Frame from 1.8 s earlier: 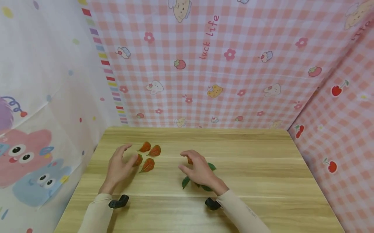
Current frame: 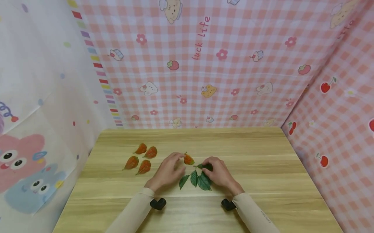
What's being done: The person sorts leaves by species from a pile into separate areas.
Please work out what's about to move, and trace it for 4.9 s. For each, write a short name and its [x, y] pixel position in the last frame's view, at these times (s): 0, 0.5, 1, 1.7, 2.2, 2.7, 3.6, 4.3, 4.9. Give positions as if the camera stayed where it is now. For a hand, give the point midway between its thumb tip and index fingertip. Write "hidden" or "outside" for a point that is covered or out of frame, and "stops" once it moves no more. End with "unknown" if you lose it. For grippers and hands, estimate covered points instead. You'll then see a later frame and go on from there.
orange leaf: [189, 160] [189, 159] [188, 160] [187, 158] [184, 159] [176, 163] [157, 170] [137, 177] [128, 178]
left hand: [185, 159] [187, 155] [184, 155] [184, 159] [180, 159] [173, 164] [154, 171] [136, 175] [126, 177]

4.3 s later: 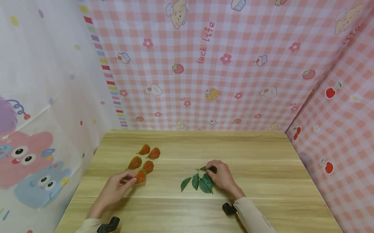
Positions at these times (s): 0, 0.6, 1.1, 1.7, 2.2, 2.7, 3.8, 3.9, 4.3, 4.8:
orange leaf: [140, 177] [131, 178] stops
small oval green leaf: [210, 169] [210, 169] [210, 169] [210, 168] [214, 165] [218, 161] [226, 160] [228, 160] [236, 157] [238, 154]
left hand: [139, 175] [130, 177] stops
right hand: [204, 167] [204, 167] [204, 167] [204, 167] [207, 164] [214, 161] [228, 157] [230, 156] [236, 151] [238, 151]

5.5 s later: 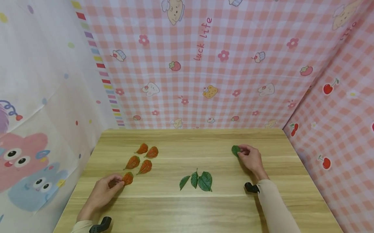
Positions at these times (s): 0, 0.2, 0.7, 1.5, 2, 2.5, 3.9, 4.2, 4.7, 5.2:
pointed green leaf: [194, 180] [194, 180] [194, 180] [194, 180] [194, 180] [194, 180] [194, 181] [194, 180] [199, 177] [207, 173]
left hand: [127, 178] [127, 178] [127, 179] [129, 164] [164, 170] [183, 179] [179, 179] stops
right hand: [235, 148] [235, 148] [236, 147] [234, 150] [218, 160] [201, 170] [194, 175] [195, 174] [199, 171] [207, 167]

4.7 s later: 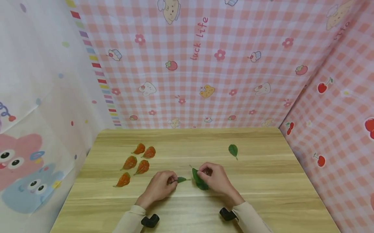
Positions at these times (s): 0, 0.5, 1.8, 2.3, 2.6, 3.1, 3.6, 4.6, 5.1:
pointed green leaf: [196, 177] [205, 173] [211, 167] [212, 165] [221, 162] [237, 155] [246, 150] stops
right hand: [196, 171] [204, 167] [214, 164] [216, 164] [223, 160] [238, 156] [245, 152] stops

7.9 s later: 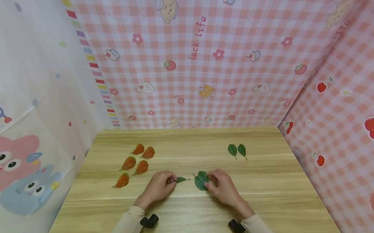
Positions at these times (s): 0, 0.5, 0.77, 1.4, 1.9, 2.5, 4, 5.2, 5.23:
narrow green leaf: [181, 179] [187, 171] [195, 165] [207, 155] [213, 154] [216, 155] [223, 151] stops
left hand: [176, 179] [183, 171] [190, 165] [201, 152] [209, 150] [214, 152] [219, 151] [202, 168] [202, 168]

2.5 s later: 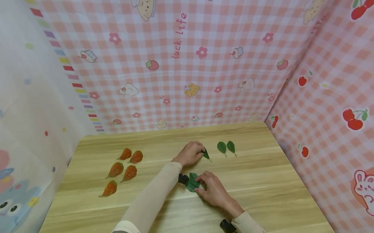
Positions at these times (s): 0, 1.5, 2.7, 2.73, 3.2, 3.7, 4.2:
narrow green leaf: [206, 154] [212, 149] stops
broad green leaf: [191, 185] [191, 185] [191, 185] [191, 185] [192, 186] [201, 191] [202, 183]
left hand: [203, 151] [209, 149] [192, 168] [192, 168] [194, 171] [195, 175] [193, 176]
right hand: [193, 183] [194, 183] [194, 183] [194, 183] [196, 186] [204, 190] [205, 183]

